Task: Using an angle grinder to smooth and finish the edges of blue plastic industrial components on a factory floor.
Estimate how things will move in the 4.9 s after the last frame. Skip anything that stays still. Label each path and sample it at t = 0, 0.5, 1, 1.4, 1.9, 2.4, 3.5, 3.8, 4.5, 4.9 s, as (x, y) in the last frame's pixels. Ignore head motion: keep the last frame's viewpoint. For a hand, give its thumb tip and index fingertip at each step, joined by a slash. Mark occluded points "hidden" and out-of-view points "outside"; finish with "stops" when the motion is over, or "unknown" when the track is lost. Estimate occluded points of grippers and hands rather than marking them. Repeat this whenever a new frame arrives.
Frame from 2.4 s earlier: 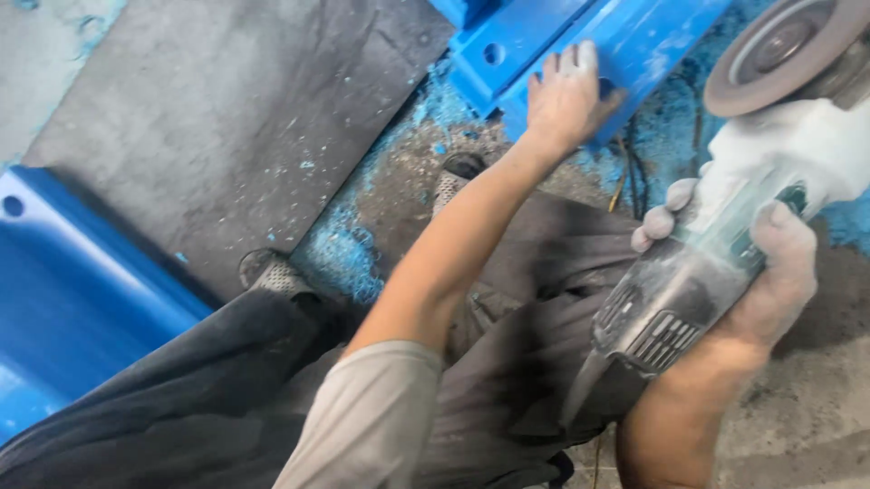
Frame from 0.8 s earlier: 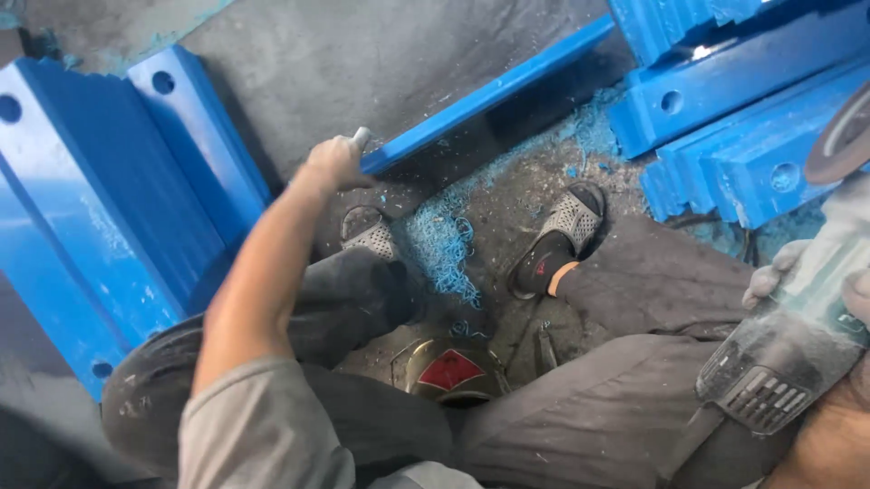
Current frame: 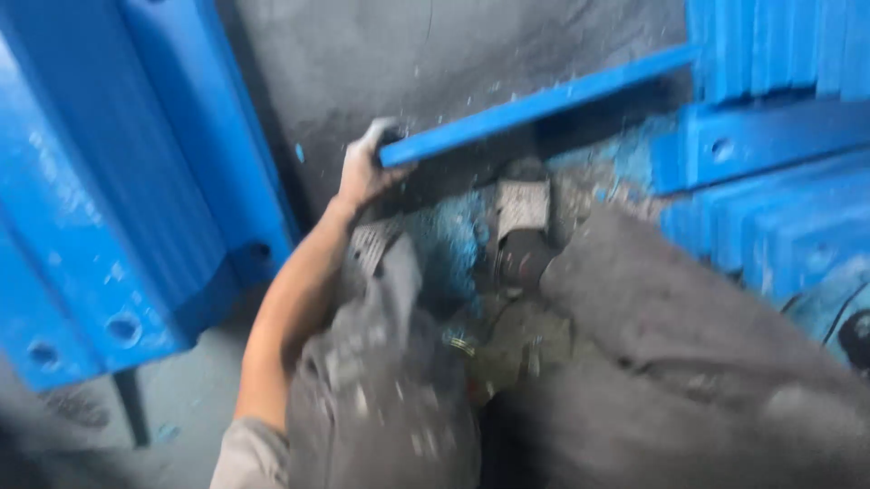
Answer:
angle grinder: (720, 223) (659, 134) (705, 135) (484, 174) (457, 188) (451, 198) (560, 166) (712, 148) (727, 158) (781, 155)
blue plastic plate with holes: (537, 109) (550, 112) (542, 124) (514, 122) (500, 140) (512, 138) (496, 142) (516, 150) (494, 152) (541, 88)
left hand: (412, 168)/(396, 124) (419, 177)/(411, 148) (423, 174)/(410, 147) (405, 186)/(393, 155) (402, 195)/(391, 167) (404, 197)/(392, 166) (402, 185)/(397, 159) (385, 189)/(381, 165) (368, 186)/(362, 165) (414, 148)/(415, 111)

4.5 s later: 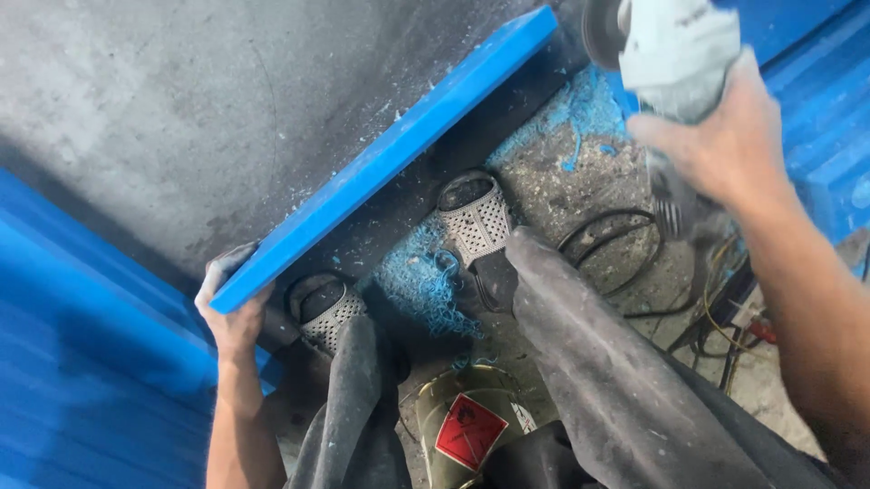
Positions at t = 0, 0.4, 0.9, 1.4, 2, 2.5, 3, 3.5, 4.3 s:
angle grinder: (677, 75) (729, 104) outside outside outside outside outside outside outside
blue plastic plate with holes: (394, 152) (329, 173) outside (361, 435) (372, 435) (349, 455) (314, 470) (361, 440) (349, 462)
left hand: (267, 270)/(249, 252) (209, 332)/(177, 300) outside (340, 440)/(290, 435) (384, 432)/(318, 432) (351, 454)/(298, 452) (360, 464)/(311, 467) (357, 445)/(307, 449) (354, 466)/(287, 476)
right hand: (636, 123)/(703, 59) (661, 183)/(756, 94) outside outside outside outside outside unknown

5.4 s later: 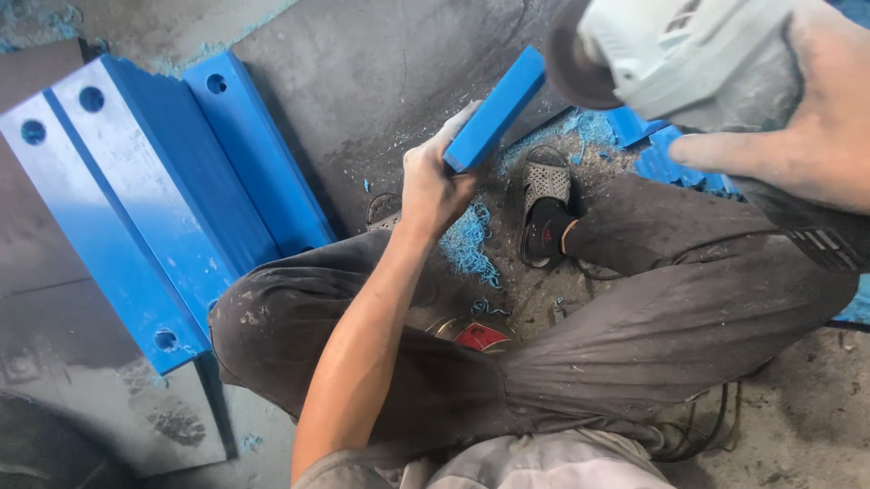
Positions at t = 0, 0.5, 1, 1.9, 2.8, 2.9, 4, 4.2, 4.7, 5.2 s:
angle grinder: (720, 68) (778, 83) (795, 108) (618, 91) (429, 144) (422, 150) (441, 146) (461, 133) (463, 134) (502, 107)
blue plastic plate with holes: (495, 109) (499, 115) (491, 31) (503, 85) (461, 100) (460, 102) (467, 102) (465, 104) (464, 102) (492, 86)
left hand: (488, 149)/(475, 99) (490, 155)/(480, 115) (491, 98)/(475, 73) (405, 170)/(403, 136) (409, 176)/(387, 162) (409, 177)/(385, 163) (413, 183)/(394, 168) stops
right hand: (678, 153)/(693, 40) (734, 145)/(732, 74) (770, 159)/(761, 96) (600, 116)/(606, 83) (446, 169)/(440, 122) (439, 174)/(430, 129) (457, 166)/(457, 124) (473, 162)/(472, 122) (473, 158)/(474, 116) (508, 136)/(526, 97)

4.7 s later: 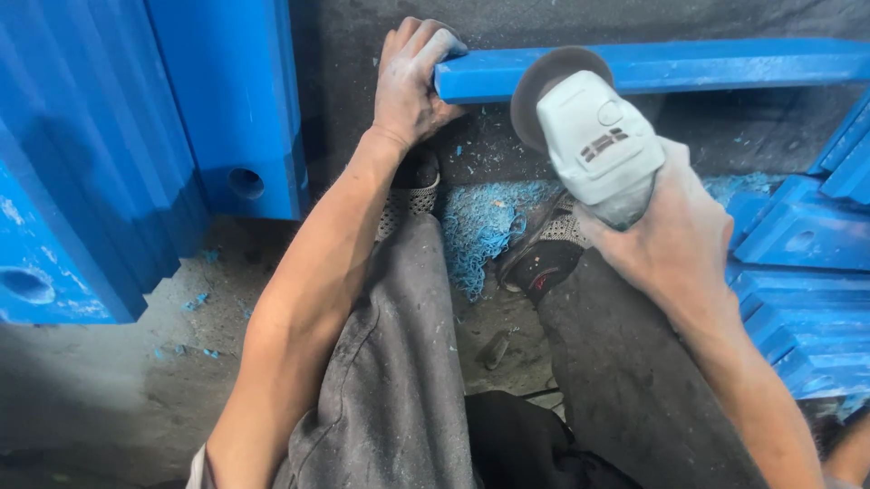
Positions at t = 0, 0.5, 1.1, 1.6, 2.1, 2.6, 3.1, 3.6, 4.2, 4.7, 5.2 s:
angle grinder: (602, 152) (684, 145) (786, 157) (779, 144) (704, 109) (780, 231) (791, 199) (793, 213) (812, 178) (664, 107) (614, 101)
blue plastic plate with holes: (652, 67) (709, 77) (604, 68) (601, 59) (575, 56) (610, 54) (614, 49) (612, 57) (607, 57) (667, 45) (647, 46)
left hand: (462, 99)/(458, 60) (467, 103)/(463, 59) (475, 89)/(469, 43) (477, 66)/(476, 37) (475, 60)/(473, 38) (466, 52)/(466, 33) (465, 52)/(463, 33) (465, 58)/(461, 37) (465, 59)/(460, 38) (459, 70)/(455, 28) (472, 72)/(462, 22)
right hand: (581, 204)/(646, 147) (644, 197)/(726, 171) (720, 190)/(788, 170) (724, 183)/(794, 168) (679, 172)/(740, 147) (790, 173)/(795, 183) (787, 168)/(810, 158) (793, 178)/(829, 171) (777, 180)/(819, 174) (642, 162)/(721, 128) (605, 171)/(675, 125)

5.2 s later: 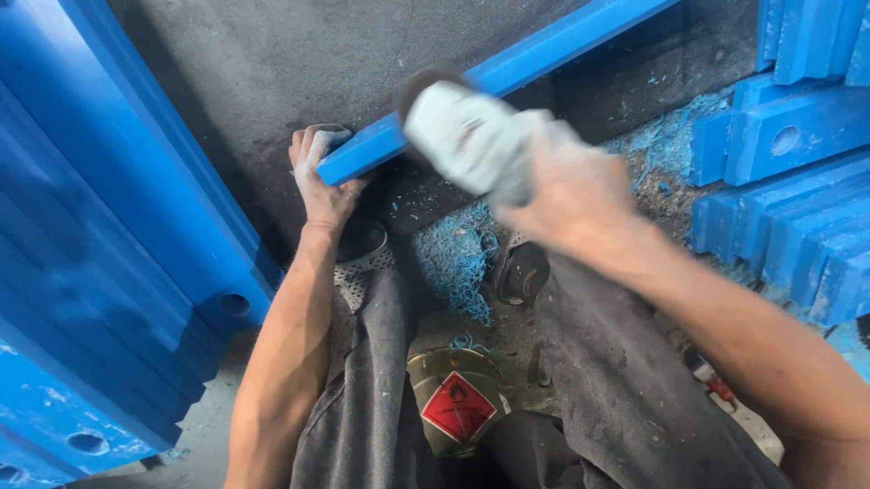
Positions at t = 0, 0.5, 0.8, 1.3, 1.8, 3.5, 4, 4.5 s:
angle grinder: (473, 143) (772, 62) (503, 146) (466, 156) (468, 156) hidden outside outside
blue plastic plate with holes: (503, 71) (496, 85) (510, 75) (476, 89) (475, 84) (465, 76) (519, 61) (565, 299)
left hand: (372, 167)/(345, 138) (369, 172)/(345, 146) (370, 177)/(346, 150) (370, 177)/(342, 154) (368, 174)/(340, 154) (368, 160)/(334, 134) (373, 167)/(352, 138) (461, 282)/(581, 272)
right hand: (501, 198)/(536, 134) (728, 110)/(791, 54) (506, 202)/(537, 140) (472, 212)/(493, 143) (479, 210)/(497, 138) unknown

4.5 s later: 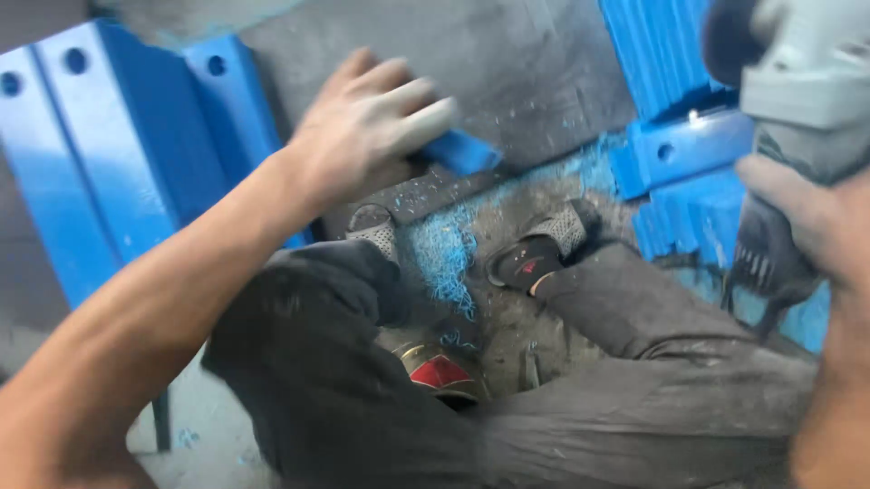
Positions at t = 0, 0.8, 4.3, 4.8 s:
angle grinder: (809, 129) (658, 168) hidden hidden
blue plastic plate with holes: (455, 149) hidden (191, 160) (197, 179)
left hand: (413, 161)/(445, 103) (468, 147)/(466, 93) (218, 238)/(231, 255) (212, 242)/(220, 252)
right hand: (752, 159)/(781, 117) (625, 263)/(687, 147) unknown

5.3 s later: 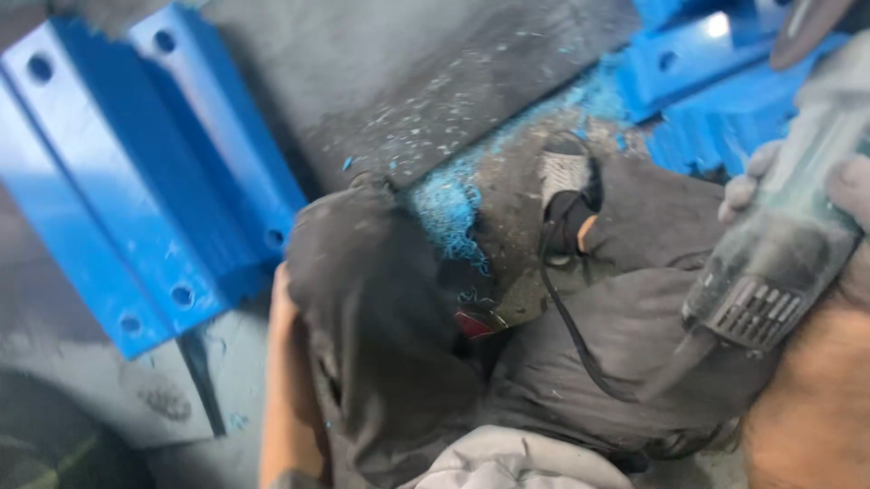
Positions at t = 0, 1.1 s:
left hand: (304, 260)/(301, 247) (675, 160)/(653, 133)

